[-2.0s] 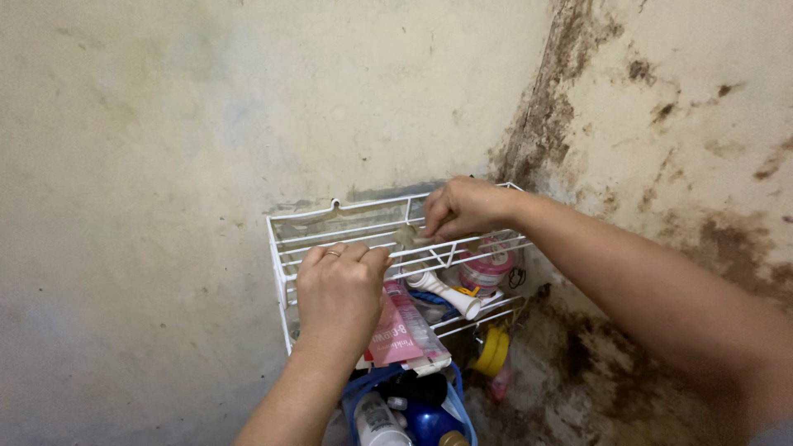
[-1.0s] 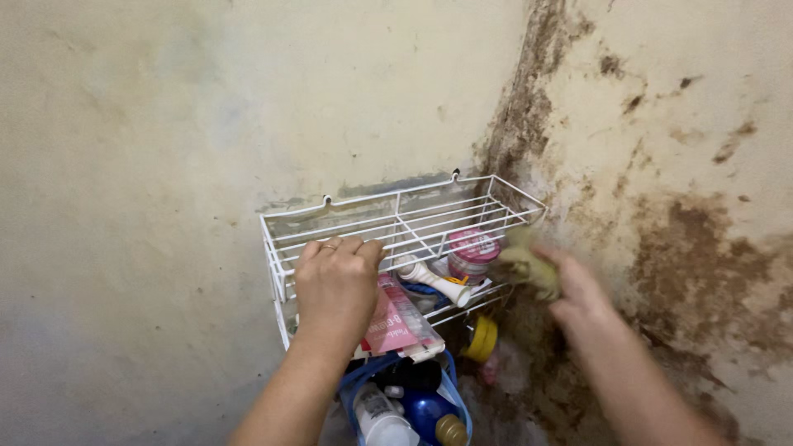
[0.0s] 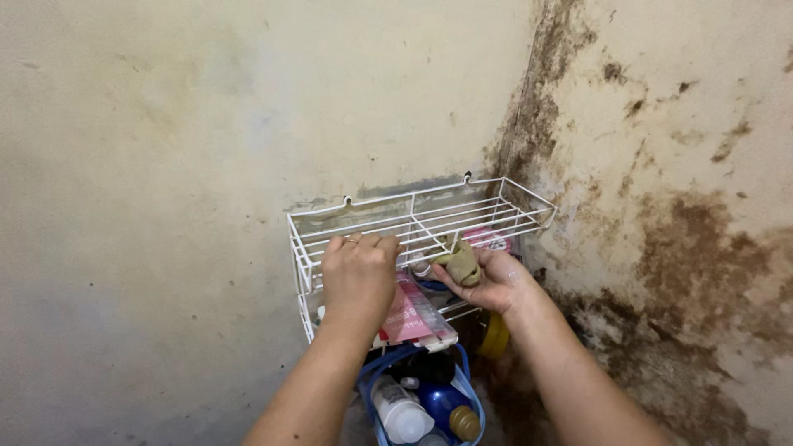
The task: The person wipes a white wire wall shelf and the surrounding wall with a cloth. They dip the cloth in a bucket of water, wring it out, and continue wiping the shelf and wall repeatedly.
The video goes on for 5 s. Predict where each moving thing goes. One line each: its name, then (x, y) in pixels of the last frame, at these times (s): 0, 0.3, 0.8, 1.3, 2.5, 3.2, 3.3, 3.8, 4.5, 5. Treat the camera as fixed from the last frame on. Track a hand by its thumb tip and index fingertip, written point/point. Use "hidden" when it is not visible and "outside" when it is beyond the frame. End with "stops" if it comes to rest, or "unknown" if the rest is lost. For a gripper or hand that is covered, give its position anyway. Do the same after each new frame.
yellow-green cloth: (461, 263) (447, 271) (417, 264) (347, 295) (425, 274) (341, 288) (343, 289) (407, 252) (463, 244) (427, 249)
left hand: (397, 247)/(395, 252) (397, 250)/(395, 255) (339, 255)/(333, 250) (333, 256)/(328, 249) (335, 260)/(328, 257) (333, 256)/(329, 252) (334, 258)/(330, 254) (335, 257)/(328, 254) (332, 257)/(325, 256) (330, 259)/(321, 256)
right hand: (468, 250)/(447, 244) (458, 260)/(442, 254) (425, 256)/(417, 245) (343, 274)/(328, 267) (438, 267)/(422, 260) (331, 244)/(322, 248) (332, 245)/(321, 249) (407, 225)/(396, 225) (473, 220)/(465, 212) (435, 228)/(423, 228)

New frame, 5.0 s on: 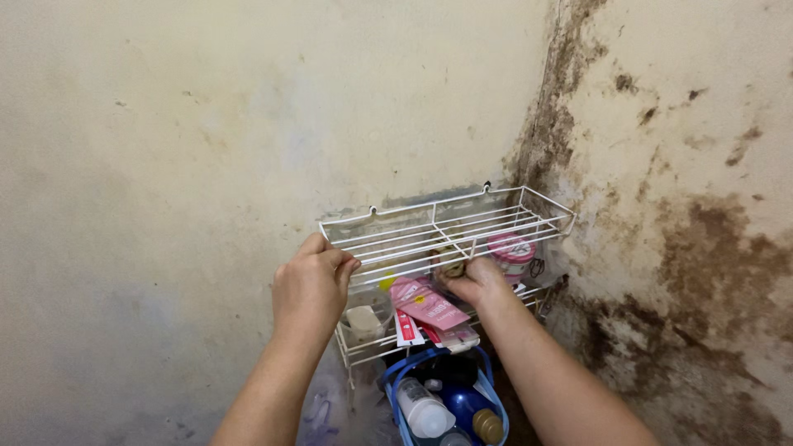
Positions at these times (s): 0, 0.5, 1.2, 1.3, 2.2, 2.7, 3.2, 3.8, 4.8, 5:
yellow-green cloth: (451, 260) (498, 294) hidden hidden (517, 203) hidden hidden hidden (458, 228) (489, 237)
left hand: (358, 263)/(350, 261) (355, 263)/(349, 267) (386, 232)/(372, 240) (383, 235)/(371, 244) stops
right hand: (459, 240)/(447, 240) (512, 272)/(495, 268) (537, 168)/(539, 171) (533, 172)/(536, 174) (501, 189)/(504, 187) (527, 178)/(528, 174) (528, 194)/(533, 193) (501, 210)/(498, 207) (460, 225)/(452, 220) (502, 221)/(493, 214)

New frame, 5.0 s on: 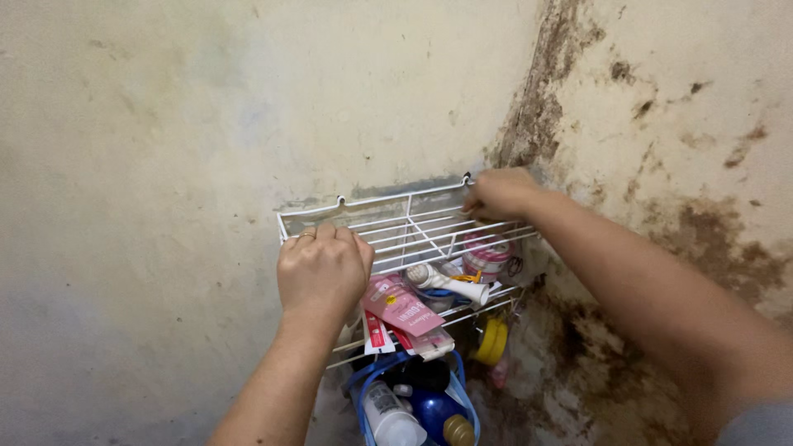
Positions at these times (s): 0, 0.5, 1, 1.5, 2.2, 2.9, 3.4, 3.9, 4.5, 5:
yellow-green cloth: (464, 236) (545, 261) (455, 272) (494, 298) outside outside outside outside outside outside
left hand: (352, 235)/(340, 250) (354, 235)/(343, 250) (357, 236)/(347, 250) (366, 238)/(348, 228) outside/(349, 434) outside outside outside outside outside
right hand: (477, 219)/(466, 212) (555, 243)/(545, 252) (463, 259)/(450, 255) (509, 289)/(486, 269) (576, 440)/(559, 431) outside outside outside outside outside

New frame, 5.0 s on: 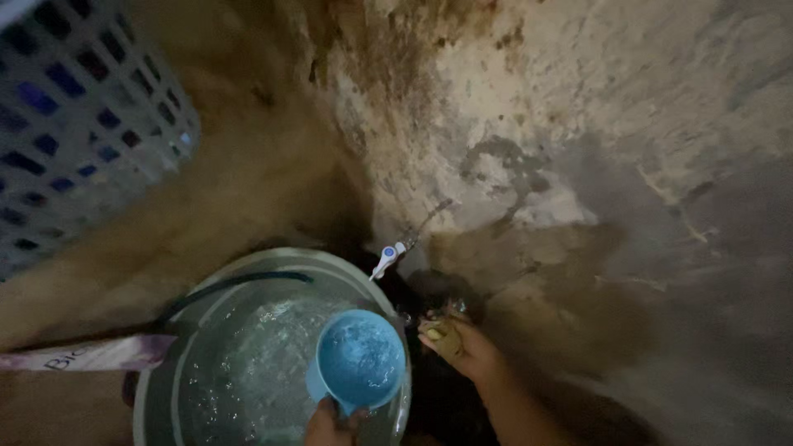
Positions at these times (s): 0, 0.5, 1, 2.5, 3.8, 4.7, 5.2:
yellow-green cloth: (444, 337) hidden hidden (441, 312) (658, 375) (658, 353) (731, 406)
blue plastic water dipper: (357, 362) (381, 318) (410, 278) (265, 411) (152, 413) stops
left hand: (361, 409)/(338, 390) (383, 384)/(351, 365) (380, 354)/(374, 341) (355, 352)/(334, 359) outside/(708, 395) (723, 382)/(707, 377) outside
right hand: (444, 316)/(434, 312) (411, 299)/(389, 311) (410, 318)/(397, 301) (452, 319)/(449, 308) (611, 270)/(588, 281) (755, 234)/(620, 247) (671, 227)/(627, 260)

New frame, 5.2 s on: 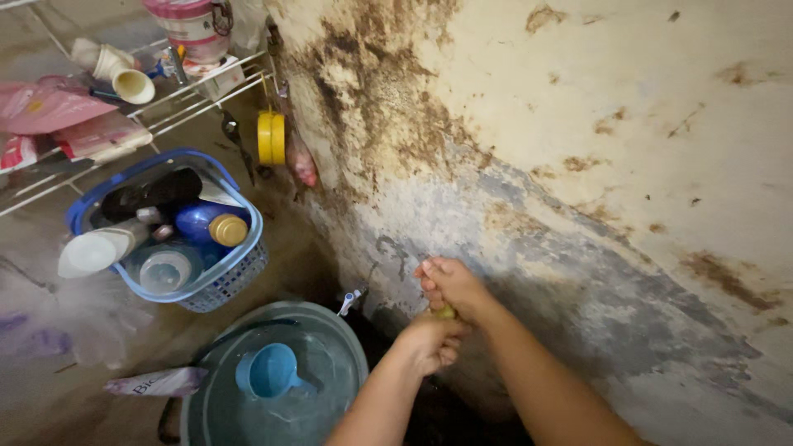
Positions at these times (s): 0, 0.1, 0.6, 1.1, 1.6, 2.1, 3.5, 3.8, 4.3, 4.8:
yellow-green cloth: (444, 313) (444, 311) (442, 308) (440, 304) (418, 267) (380, 262) (395, 248) (377, 332) (348, 283) (290, 279)
left hand: (467, 326)/(461, 316) (465, 326)/(461, 318) (457, 317)/(455, 315) (452, 327)/(445, 319) (400, 260)/(410, 257) (335, 236)/(341, 229) (381, 276)/(371, 225) (348, 233)/(362, 227) (319, 255)/(322, 231) (224, 313)/(188, 271)
right hand: (425, 264)/(419, 276) (424, 262)/(421, 278) (425, 268)/(429, 278) (433, 271)/(428, 278) (444, 250)/(438, 245) (437, 263)/(423, 258) (389, 156)/(386, 166) (425, 166)/(414, 175) (395, 247)/(364, 251) (381, 242)/(388, 196)

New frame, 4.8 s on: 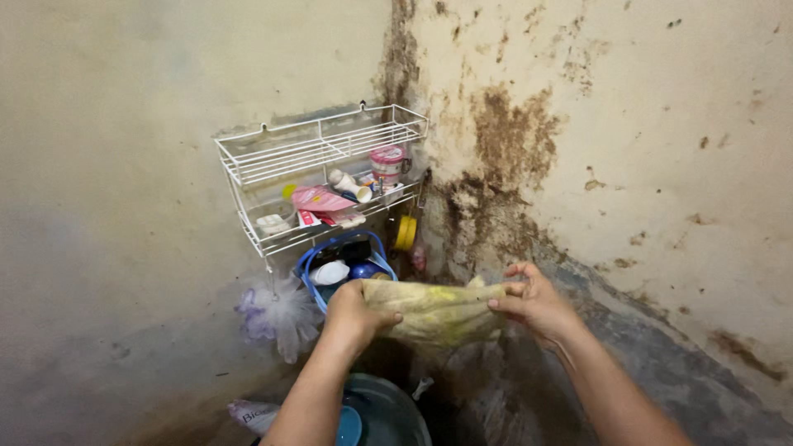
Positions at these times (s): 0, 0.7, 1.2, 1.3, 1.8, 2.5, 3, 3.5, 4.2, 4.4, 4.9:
yellow-green cloth: (434, 311) (388, 323) (337, 322) (336, 312) (346, 315) (368, 136) (301, 161) (343, 151) (404, 122) (362, 138) (334, 140)
left hand: (398, 319)/(380, 293) (334, 314)/(326, 318) (320, 314)/(312, 306) (322, 320)/(294, 295) (342, 290)/(349, 290) (267, 165)/(274, 157) (266, 164)/(274, 160) (262, 166)/(271, 162) (262, 171)/(275, 165) (263, 169)/(273, 163) (258, 169)/(269, 168)
right hand: (492, 300)/(498, 275) (434, 275)/(442, 275) (341, 311)/(343, 283) (349, 288)/(351, 266) (336, 314)/(330, 276) (372, 146)/(363, 128) (319, 174)/(298, 148) (354, 161)/(339, 143) (415, 140)/(395, 109) (379, 160)/(361, 134) (346, 162)/(330, 134)

